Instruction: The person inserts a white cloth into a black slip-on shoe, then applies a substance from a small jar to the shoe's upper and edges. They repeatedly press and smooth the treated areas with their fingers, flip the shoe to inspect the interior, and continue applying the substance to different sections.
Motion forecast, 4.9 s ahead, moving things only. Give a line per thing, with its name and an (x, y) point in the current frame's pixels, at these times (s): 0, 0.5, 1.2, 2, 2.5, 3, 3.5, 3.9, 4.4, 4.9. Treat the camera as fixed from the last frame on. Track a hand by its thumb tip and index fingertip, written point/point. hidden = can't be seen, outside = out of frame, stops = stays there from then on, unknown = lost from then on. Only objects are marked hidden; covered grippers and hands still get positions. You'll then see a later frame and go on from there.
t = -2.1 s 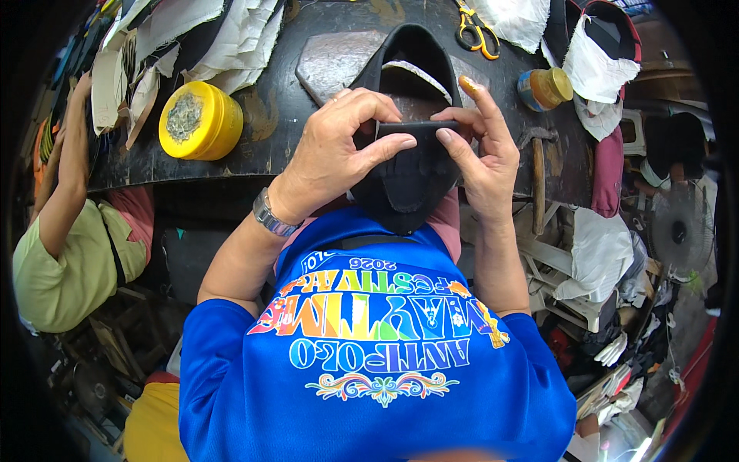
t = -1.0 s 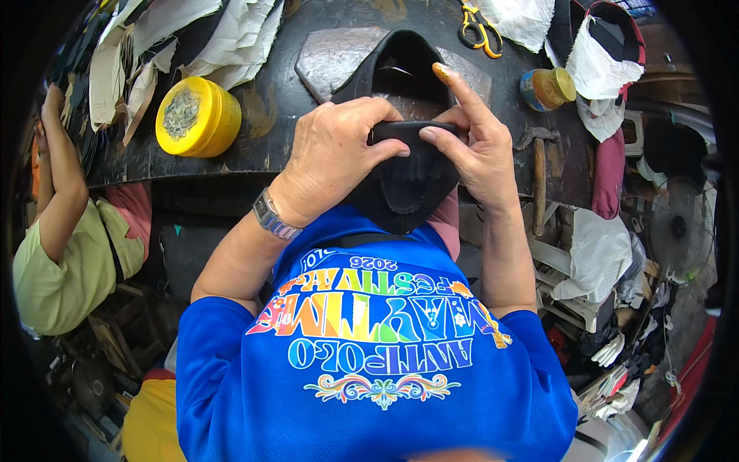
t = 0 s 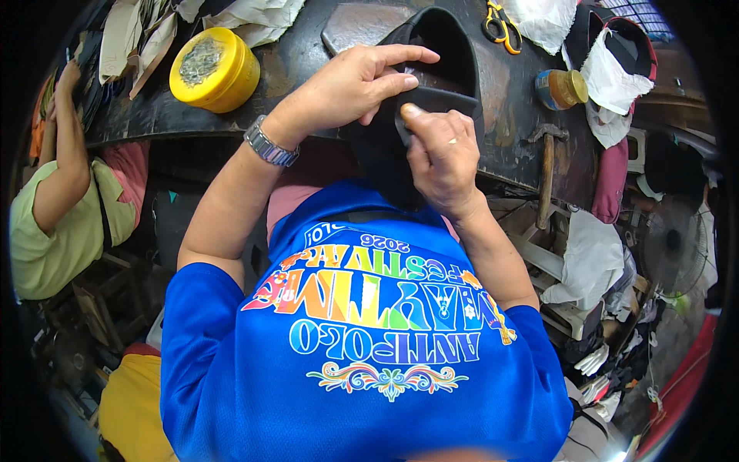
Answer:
left hand: (413, 85)/(438, 58) (396, 111)/(427, 72) (403, 111)/(415, 64) (408, 103)/(436, 70) (408, 112)/(434, 71) (412, 120)/(427, 82) (410, 110)/(416, 100) (411, 111)/(414, 100) (416, 106)/(415, 98) (418, 111)/(415, 100)
right hand: (414, 139)/(407, 108) (433, 149)/(442, 90) (415, 110)/(454, 61) (404, 141)/(432, 91) (423, 128)/(439, 83) (433, 135)/(446, 93) (435, 149)/(415, 116) (413, 123)/(430, 75) (426, 128)/(425, 86) (415, 137)/(394, 98)

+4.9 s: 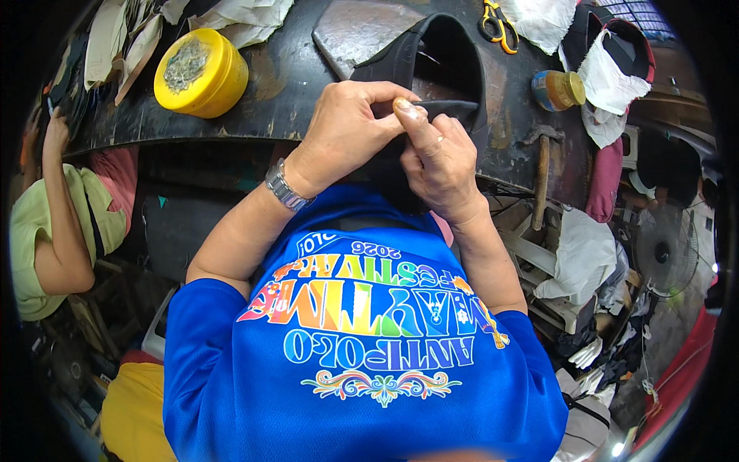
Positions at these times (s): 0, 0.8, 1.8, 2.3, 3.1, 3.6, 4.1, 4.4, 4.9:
black leather slip-on shoe upper: (425, 109) (431, 116) (430, 105) (422, 106) (413, 107) (414, 121) (414, 122) (427, 116) (415, 120)
left hand: (414, 114)/(410, 102) (413, 118)/(408, 100) (405, 108)/(404, 73) (417, 85)/(404, 80) (415, 84)/(401, 77) (448, 100)/(444, 82) (434, 108)/(436, 80) (422, 128)/(434, 91) (412, 99)/(428, 81)
right hand: (410, 141)/(390, 102) (454, 109)/(457, 51) (464, 105)/(448, 44) (477, 105)/(461, 34) (456, 135)/(451, 103) (451, 126)/(452, 115) (450, 141)/(446, 130) (464, 148)/(510, 107) (445, 117)/(462, 70)

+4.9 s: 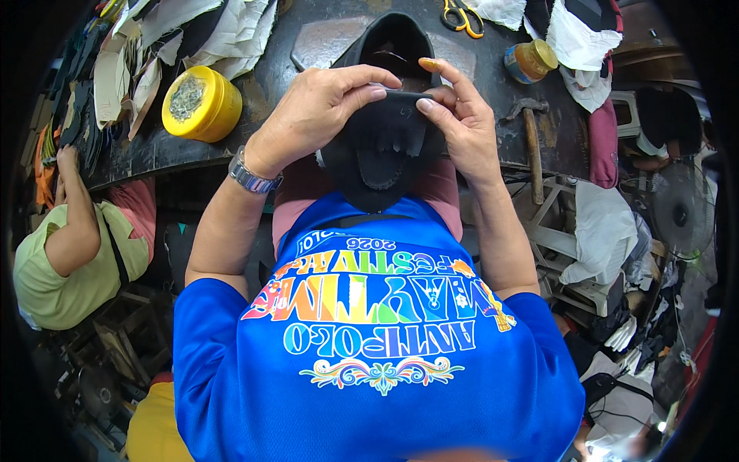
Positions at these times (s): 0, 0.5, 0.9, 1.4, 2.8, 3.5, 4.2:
black leather slip-on shoe upper: (386, 113) (336, 109) (351, 101) (388, 103) (395, 94) stops
wooden-handled claw hammer: (532, 140) (532, 140) (532, 140) (532, 140) (434, 59) (468, 76) (421, 72)
left hand: (382, 96)/(394, 77) (298, 79)/(334, 53) (381, 77)/(374, 36) (366, 82)/(352, 36) (355, 101)/(340, 46) stops
right hand: (419, 107)/(425, 61) (423, 79)/(425, 25) (406, 96)/(379, 83) (501, 143)/(529, 112) (437, 104)/(434, 64) (459, 122)/(463, 73) (434, 103)/(431, 61)

